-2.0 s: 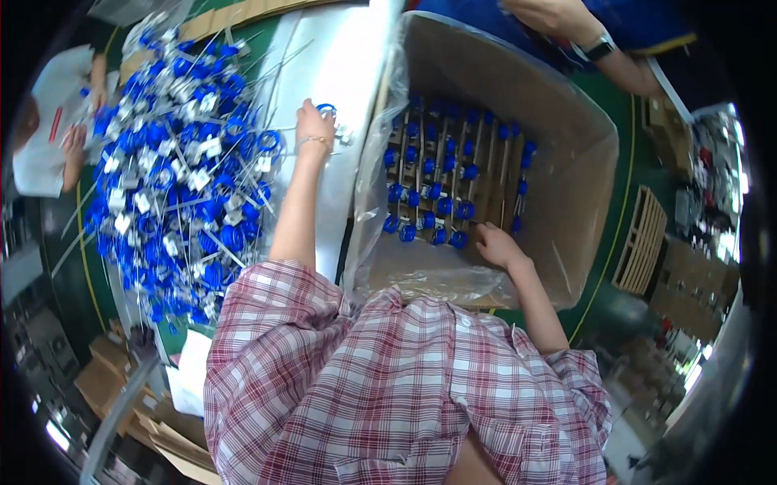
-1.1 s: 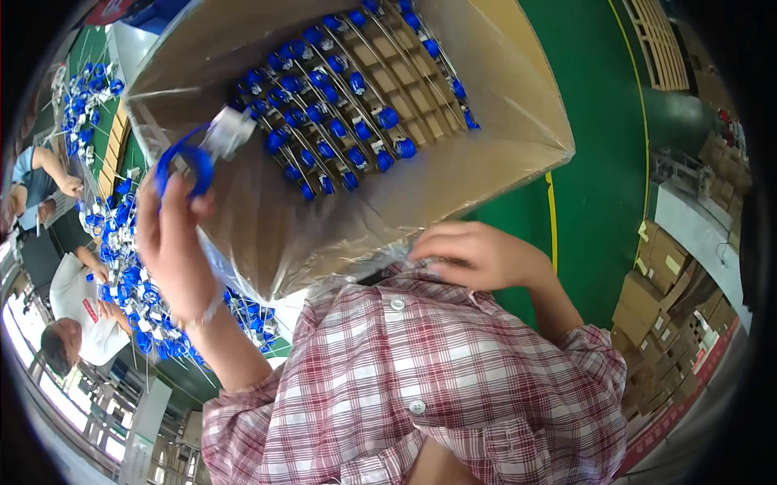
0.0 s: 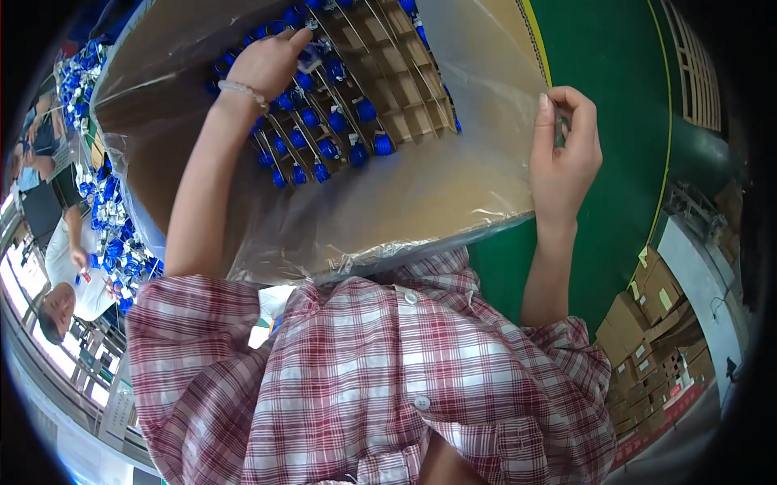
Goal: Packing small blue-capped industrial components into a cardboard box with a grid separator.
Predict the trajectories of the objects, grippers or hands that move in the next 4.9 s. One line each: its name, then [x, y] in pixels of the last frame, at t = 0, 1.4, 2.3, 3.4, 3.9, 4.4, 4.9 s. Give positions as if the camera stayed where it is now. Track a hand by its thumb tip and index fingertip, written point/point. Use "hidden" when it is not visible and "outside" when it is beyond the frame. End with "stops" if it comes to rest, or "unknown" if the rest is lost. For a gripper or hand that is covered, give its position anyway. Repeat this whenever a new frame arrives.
blue coiled component with metal probe: [311, 52] [391, 138] [335, 26] hidden hidden hidden hidden
blue coiled component with metal probe: hidden hidden hidden hidden hidden [200, 130] [189, 192]
clear plastic box liner: [395, 230] [416, 240] [416, 236] [367, 223] stops
left hand: [290, 55]/[302, 37] [392, 145]/[379, 145] [320, 23]/[329, 14] [337, 40]/[341, 32] [380, 200]/[395, 178] [196, 132]/[188, 133] [183, 194]/[181, 190]
right hand: [546, 99]/[553, 96] [549, 110]/[559, 106] [551, 116]/[562, 108] [336, 143]/[327, 114] [490, 148]/[489, 132] [398, 124]/[393, 105] [387, 128]/[387, 114]

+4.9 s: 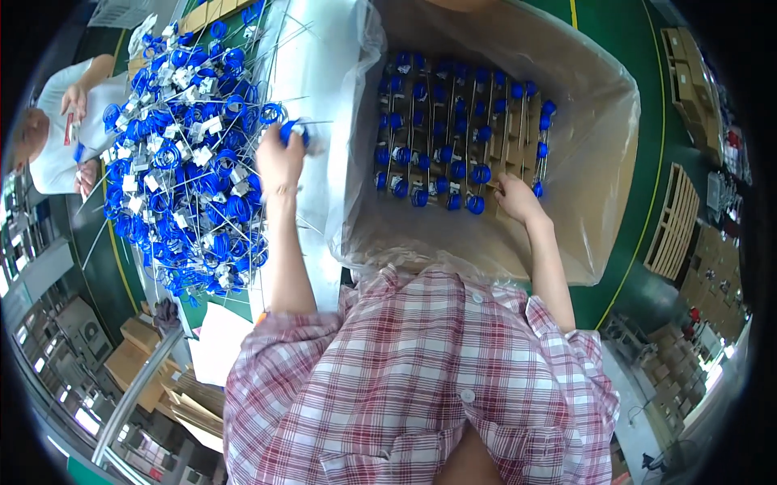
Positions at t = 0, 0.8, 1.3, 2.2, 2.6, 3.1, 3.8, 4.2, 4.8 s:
blue coiled component with metal probe: [295, 135] [515, 140] [490, 137] [499, 143] [486, 139] [488, 136] [490, 139] stops
left hand: [292, 131]/[281, 126] [500, 128]/[521, 135] [476, 130]/[490, 128] [488, 133]/[496, 131] [477, 166]/[486, 158] [449, 238]/[456, 222] [462, 247]/[466, 234] [465, 247]/[469, 235] [478, 221]/[491, 193]
right hand: [497, 190]/[497, 180] [515, 147]/[504, 154] [492, 162]/[492, 163] [485, 181]/[485, 178] [494, 195]/[489, 180] [487, 181]/[486, 177] [496, 146]/[499, 150] [490, 141]/[496, 128] [495, 138]/[493, 128]

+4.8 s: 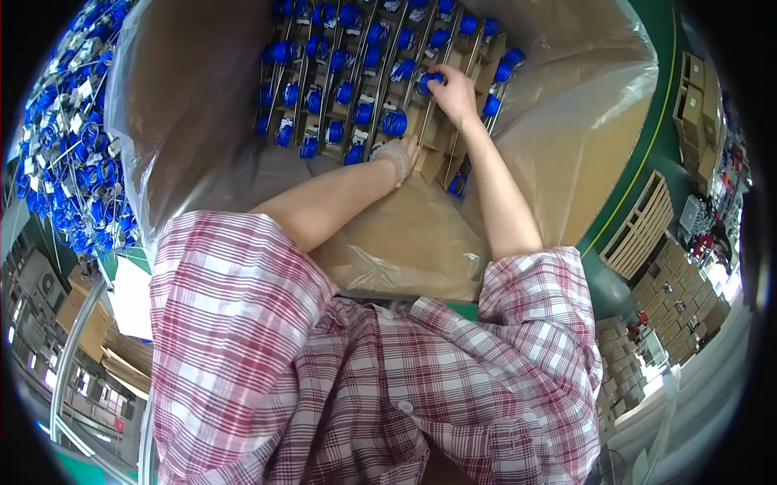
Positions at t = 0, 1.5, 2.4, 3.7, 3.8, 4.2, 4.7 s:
blue coiled component with metal probe: hidden [196, 19] [410, 93] [402, 123] stops
left hand: [391, 182]/[417, 149] [191, 21]/[191, 22] [414, 108]/[387, 100] [408, 137]/[395, 130] [412, 139]/[399, 131] [412, 146]/[405, 138] [408, 164]/[407, 129]
right hand: [432, 81]/[434, 69] [439, 133]/[444, 122] [433, 102]/[413, 82] [418, 101]/[414, 78] [414, 94]/[413, 77] [403, 84]/[414, 81] [409, 85]/[414, 74]

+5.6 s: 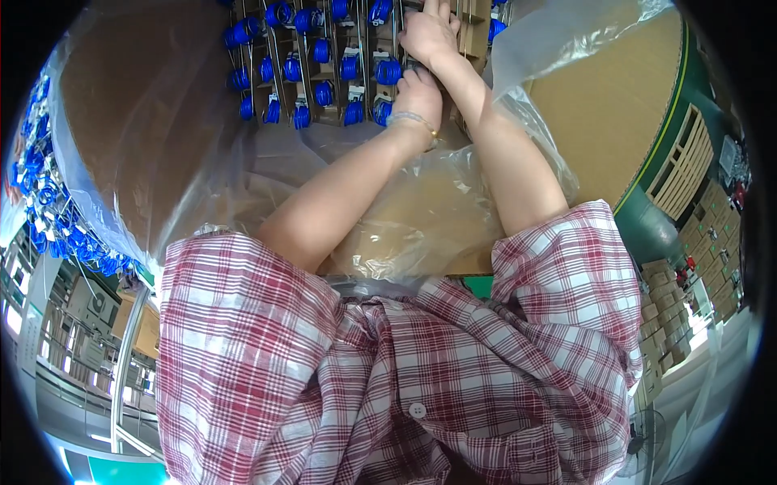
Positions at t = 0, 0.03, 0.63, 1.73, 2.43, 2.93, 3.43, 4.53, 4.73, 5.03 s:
left hand: [425, 91]/[419, 76] [426, 92]/[420, 76] [412, 99]/[406, 81] [405, 106]/[415, 83] [313, 167]/[317, 117] [412, 130]/[426, 118] [415, 122]/[422, 102] [204, 181]/[207, 119] [74, 134]/[78, 116] [174, 17]/[167, 10]
right hand: [403, 30]/[409, 21] [405, 29]/[410, 21] [411, 30]/[408, 19] [428, 78]/[436, 80] [421, 27]/[433, 37] [411, 20]/[419, 31] [421, 22]/[433, 34] [441, 49]/[445, 67] [445, 55]/[445, 69] [447, 90]/[448, 91]

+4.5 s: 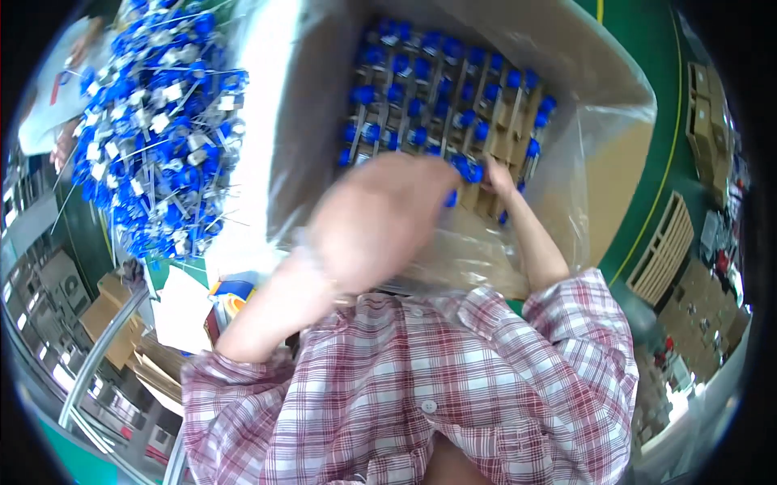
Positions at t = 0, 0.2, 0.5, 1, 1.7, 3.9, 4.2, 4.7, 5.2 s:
clear plastic box liner: [461, 255] [461, 255] [461, 255] [461, 255] [498, 257] [362, 201] stops
left hand: [422, 196]/[442, 166] [251, 89]/[253, 77] [324, 48]/[314, 36] [326, 100]/[327, 87] [470, 171]/[478, 160] [294, 38]/[294, 37] [288, 34]/[295, 36] [283, 33]/[296, 36] [293, 32]/[290, 33]
right hand: [491, 152]/[489, 167] [494, 158]/[490, 169] [492, 186]/[490, 186] [471, 264]/[484, 255] [562, 288]/[566, 290] [539, 131]/[553, 132] [536, 129]/[549, 132] [535, 128]/[550, 132] [540, 136]/[555, 137]

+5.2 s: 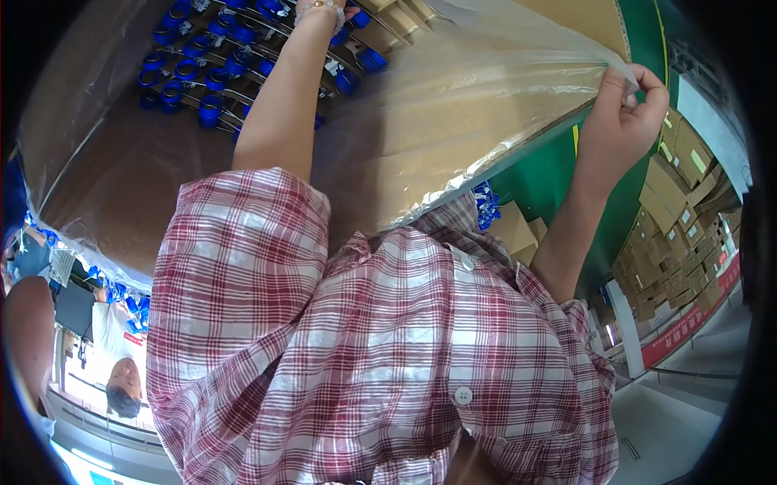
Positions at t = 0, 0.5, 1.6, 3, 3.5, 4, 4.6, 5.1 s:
clear plastic box liner: [455, 121] [486, 121] [469, 143] [443, 92] [412, 183] [297, 218] stops
small white coiled wire component: hidden hidden [210, 382] [210, 382] [210, 382] [210, 382] [229, 383] [189, 371]
left hand: outside [394, 64]/[396, 57] [559, 180]/[569, 170] [539, 128]/[534, 115] [429, 155]/[441, 137] [245, 255]/[252, 247] [239, 361]/[235, 364] [192, 362]/[187, 370]
right hand: [616, 62]/[625, 67] [601, 77]/[607, 77] [580, 60]/[594, 55] [594, 53]/[581, 48] [599, 74]/[583, 69] [539, 9]/[524, 9] outside [643, 164]/[635, 151]

